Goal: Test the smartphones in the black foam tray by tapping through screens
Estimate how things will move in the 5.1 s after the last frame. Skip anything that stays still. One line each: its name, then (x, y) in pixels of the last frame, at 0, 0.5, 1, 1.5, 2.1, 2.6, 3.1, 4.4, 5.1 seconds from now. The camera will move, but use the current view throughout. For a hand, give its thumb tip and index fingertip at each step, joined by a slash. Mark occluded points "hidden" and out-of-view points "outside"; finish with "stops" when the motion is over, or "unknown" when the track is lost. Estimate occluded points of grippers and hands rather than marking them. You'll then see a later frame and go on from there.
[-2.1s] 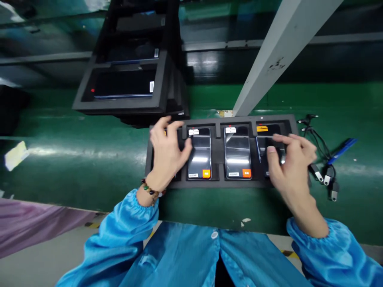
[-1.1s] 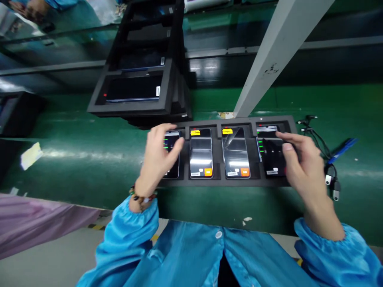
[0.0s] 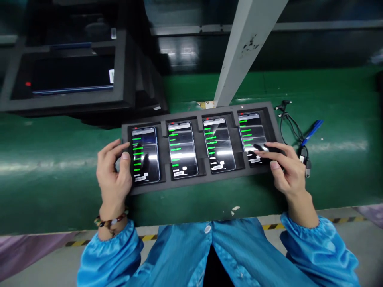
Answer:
left hand: (127, 154)/(128, 145) (126, 154)/(128, 146) (127, 155)/(130, 146) (125, 155)/(129, 146) (170, 158)/(176, 148) (206, 153)/(213, 144) (200, 147)/(208, 134) (138, 173)/(124, 151) (130, 152)/(122, 135)
right hand: (272, 163)/(258, 155) (273, 144)/(267, 130) (272, 138)/(264, 129) (282, 143)/(277, 132) (268, 141)/(258, 130) (278, 158)/(266, 147) (274, 158)/(263, 149) (246, 153)/(235, 141) (275, 140)/(270, 126)

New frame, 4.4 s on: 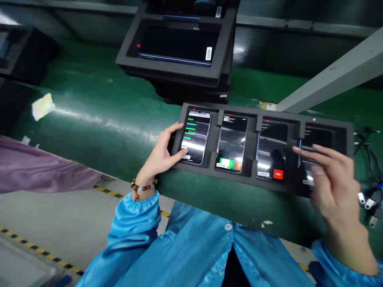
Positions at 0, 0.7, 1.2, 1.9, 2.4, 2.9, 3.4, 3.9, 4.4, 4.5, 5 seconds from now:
left hand: (186, 150)/(180, 125) (186, 128)/(182, 111) (185, 125)/(183, 111) (183, 125)/(181, 113) (183, 133)/(181, 116) (184, 136)/(188, 126) (186, 135)/(191, 125) (187, 135)/(191, 126) (196, 143)/(192, 124) (198, 143)/(192, 122) (196, 140)/(189, 119)
right hand: (312, 170)/(300, 153) (351, 167)/(345, 150) (343, 163)/(336, 150) (336, 189)/(330, 175) (326, 196)/(323, 181) (339, 191)/(329, 176) (340, 190)/(328, 175) (306, 180)/(298, 163) (254, 167)/(243, 152) (275, 174)/(265, 156) (328, 193)/(319, 176)

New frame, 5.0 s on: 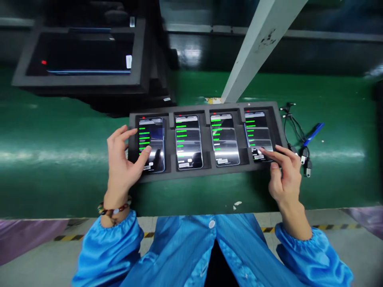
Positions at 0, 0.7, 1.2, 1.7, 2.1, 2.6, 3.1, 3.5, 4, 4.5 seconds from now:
left hand: (151, 149)/(137, 130) (143, 156)/(132, 136) (146, 149)/(131, 133) (147, 155)/(131, 133) (138, 148)/(138, 137) (132, 147)/(139, 137) (145, 145)/(151, 135) (189, 145)/(196, 135) (211, 142)/(220, 133) (131, 150)/(132, 136)
right hand: (271, 163)/(263, 151) (207, 172)/(191, 163) (245, 160)/(233, 148) (280, 154)/(271, 140) (279, 149)/(271, 136) (280, 140)/(272, 130) (273, 139)/(263, 128) (282, 145)/(272, 133) (278, 152)/(265, 147) (222, 166)/(206, 156)

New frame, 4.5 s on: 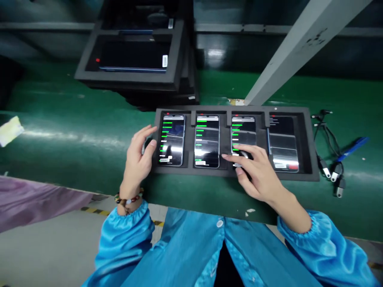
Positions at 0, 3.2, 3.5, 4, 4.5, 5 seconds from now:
black foam tray: (139, 20) (132, 5) (118, 34) (133, 162) (207, 163) (210, 165)
blue-edged smartphone: (134, 57) (133, 59) (145, 92) (77, 209) (154, 160) (156, 159)
blue-edged smartphone: (142, 21) (136, 18) (130, 44) (120, 174) (190, 163) (190, 163)
blue-edged smartphone: hidden outside outside (158, 142) (229, 165) (229, 165)
blue-edged smartphone: hidden outside outside (196, 109) (268, 165) (267, 163)
left hand: (155, 142)/(157, 129) (86, 52)/(84, 69) (105, 112)/(100, 114) (36, 176)/(61, 170) (155, 138)/(146, 126) (169, 152)/(163, 135)
right hand: (239, 169)/(224, 157) (306, 172)/(300, 155) (237, 115)/(222, 117) (230, 119)/(224, 123) (285, 184)/(293, 167) (251, 173)/(264, 154)

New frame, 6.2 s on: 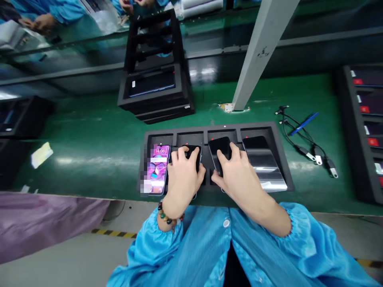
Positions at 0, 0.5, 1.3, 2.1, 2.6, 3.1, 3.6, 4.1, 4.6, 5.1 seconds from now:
left hand: (197, 163)/(197, 149) (200, 162)/(197, 147) (170, 162)/(164, 150) (168, 162)/(162, 147) (170, 162)/(161, 145) unknown
right hand: (218, 168)/(219, 150) (220, 170)/(217, 151) (239, 168)/(252, 147) (251, 166)/(267, 152) (217, 171)/(226, 151) (239, 177)/(250, 152) (249, 169)/(247, 152) (262, 159)/(255, 143) (289, 174)/(272, 170) (287, 178)/(268, 172)

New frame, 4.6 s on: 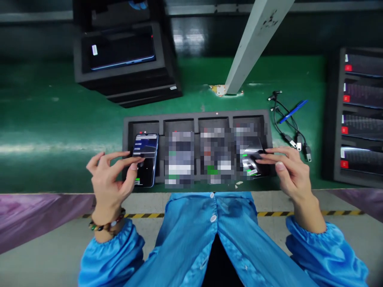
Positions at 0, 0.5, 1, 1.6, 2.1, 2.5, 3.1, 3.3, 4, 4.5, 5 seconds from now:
left hand: (138, 166)/(144, 159) (191, 173)/(198, 161) (207, 176)/(214, 163) (207, 176)/(214, 164) (206, 176)/(213, 164) (206, 181)/(215, 169) (196, 164)/(199, 145) (156, 161)/(158, 145) (132, 175)/(138, 165) (134, 183)/(141, 172) (135, 178)/(140, 164)
right hand: (274, 163)/(259, 158) (272, 166)/(256, 160) (271, 158)/(257, 149) (275, 156)/(261, 145) (274, 155)/(260, 146) (272, 156)/(257, 147) (274, 156)/(257, 146) (249, 159)/(236, 148) (189, 174)/(179, 167) (189, 177)/(178, 170) (190, 162)/(182, 153)

